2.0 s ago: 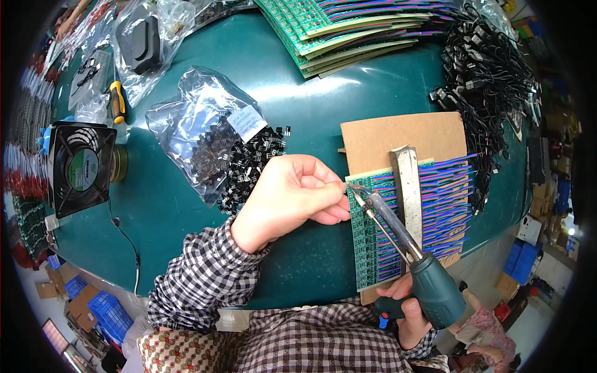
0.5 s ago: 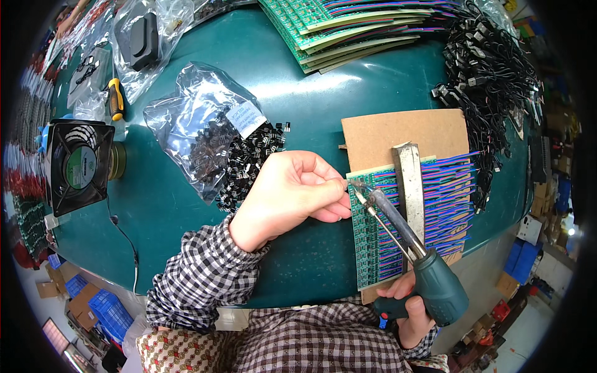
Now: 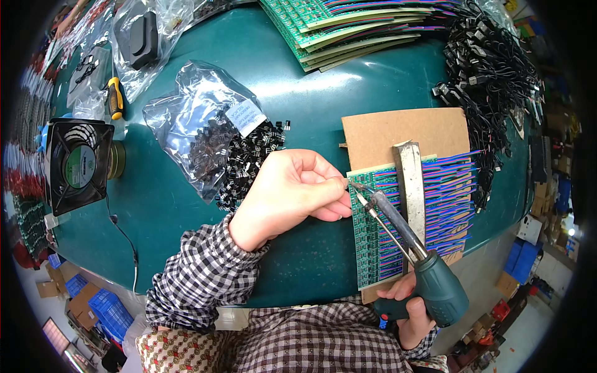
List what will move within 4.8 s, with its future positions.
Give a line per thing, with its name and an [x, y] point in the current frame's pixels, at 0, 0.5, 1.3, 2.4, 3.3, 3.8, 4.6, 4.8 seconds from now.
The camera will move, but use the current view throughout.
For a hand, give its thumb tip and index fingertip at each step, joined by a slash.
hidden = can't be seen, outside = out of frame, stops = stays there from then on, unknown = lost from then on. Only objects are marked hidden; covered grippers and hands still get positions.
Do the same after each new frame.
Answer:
teal soldering gun: [429, 268] [436, 269] [445, 271] [437, 278] [431, 272] [558, 255] [442, 272] [436, 273]
right hand: [415, 301]/[408, 276] [423, 300]/[421, 262] [436, 303]/[424, 266] [425, 307]/[407, 291] [419, 302]/[403, 293] [552, 242]/[552, 225] [434, 304]/[422, 269] [424, 304]/[420, 271]

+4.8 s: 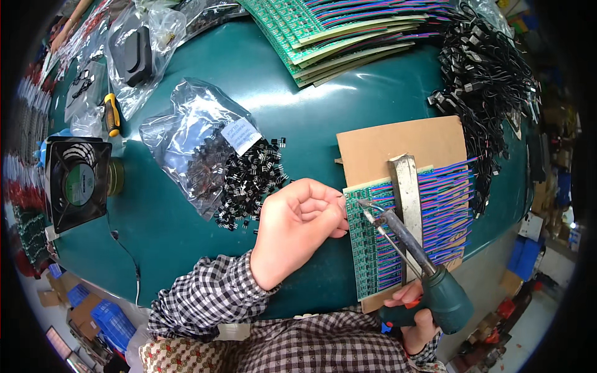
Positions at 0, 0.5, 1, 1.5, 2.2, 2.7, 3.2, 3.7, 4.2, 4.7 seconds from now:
teal soldering gun: [437, 281] [435, 277] [434, 276] [439, 275] [453, 274] [458, 278] [469, 275] [445, 258] [451, 262] [444, 282]
small black three-pin component: hidden hidden hidden hidden hidden hidden [344, 236] [396, 294] [382, 294] [344, 206]
right hand: [425, 311]/[420, 278] [422, 306]/[419, 272] [420, 306]/[418, 274] [426, 303]/[421, 275] [450, 308]/[428, 276] [452, 310]/[434, 276] [463, 308]/[443, 271] [391, 301]/[415, 269] [395, 300]/[413, 274] [432, 317]/[419, 278]

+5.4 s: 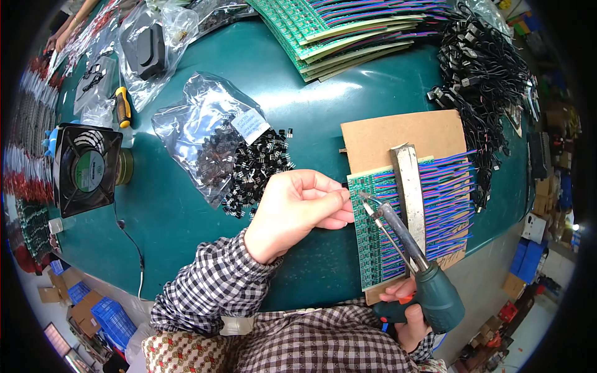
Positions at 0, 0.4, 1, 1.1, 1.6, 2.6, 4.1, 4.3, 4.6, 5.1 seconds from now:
right hand: [415, 307]/[413, 276] [416, 303]/[411, 276] [416, 301]/[414, 268] [414, 300]/[413, 267] [411, 304]/[412, 270] [413, 304]/[411, 270] [423, 305]/[418, 272] [423, 305]/[420, 271] [420, 304]/[415, 274] [430, 304]/[423, 271]

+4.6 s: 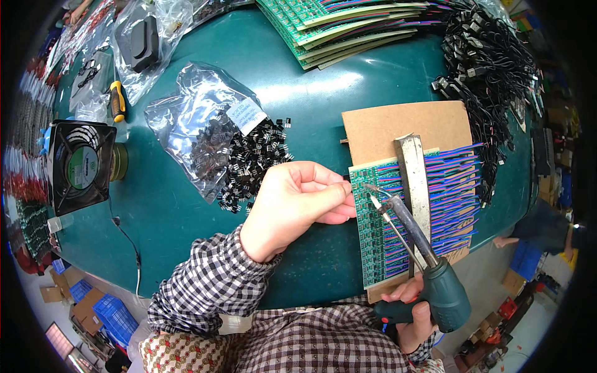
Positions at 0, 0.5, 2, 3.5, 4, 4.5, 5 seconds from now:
teal soldering gun: [437, 273] [445, 272] [437, 266] [457, 259] [450, 254] [471, 245] [465, 245]
small black three-pin component: hidden hidden hidden hidden [326, 240] [394, 270] [397, 281]
right hand: [423, 303]/[419, 271] [434, 303]/[426, 269] [439, 297]/[427, 281] [444, 284]/[427, 280] [441, 282]/[419, 259] [419, 288]/[440, 240] [403, 282]/[441, 244]

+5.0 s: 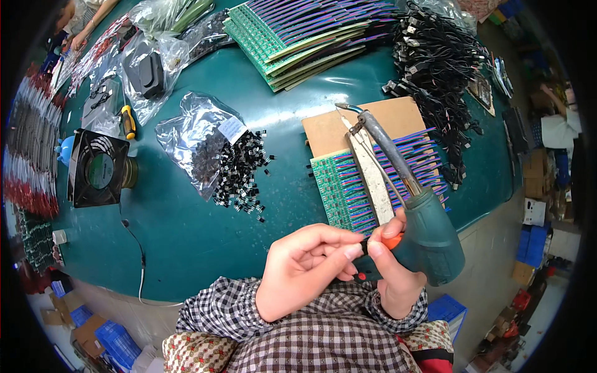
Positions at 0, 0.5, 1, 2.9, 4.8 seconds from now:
teal soldering gun: [424, 208] [444, 230] [419, 257] [404, 258] [411, 258]
small black three-pin component: [364, 246] [316, 192] [315, 181] stops
left hand: [352, 251]/[356, 240] [311, 196]/[312, 197] [313, 184]/[315, 187] stops
right hand: [372, 250]/[399, 210] [438, 263]/[419, 231] [406, 285]/[399, 256] [386, 285]/[387, 261] [396, 286]/[390, 268]

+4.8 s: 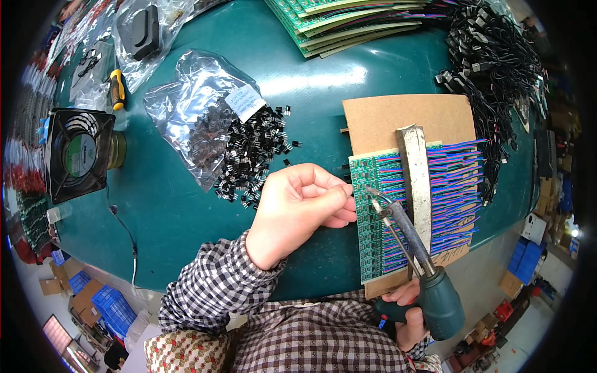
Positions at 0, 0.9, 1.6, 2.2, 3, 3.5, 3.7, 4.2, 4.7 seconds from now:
teal soldering gun: [435, 282] [435, 266] [431, 260] [462, 257] [458, 255] [453, 276] [445, 281] [432, 284] [430, 284]
small black three-pin component: hidden hidden hidden [324, 215] [391, 280] [353, 198] stops
left hand: [346, 187]/[345, 191] [267, 213]/[265, 213] [264, 213]/[260, 208] [310, 214]/[315, 212] [371, 280]/[378, 272] [349, 201]/[346, 199] stops
right hand: [415, 311]/[409, 285] [417, 294]/[408, 287] [410, 288]/[405, 285] [443, 289]/[436, 251] [405, 288]/[428, 257] [438, 310]/[427, 270] [429, 317]/[420, 278] [413, 315]/[406, 291] [409, 315]/[405, 295]

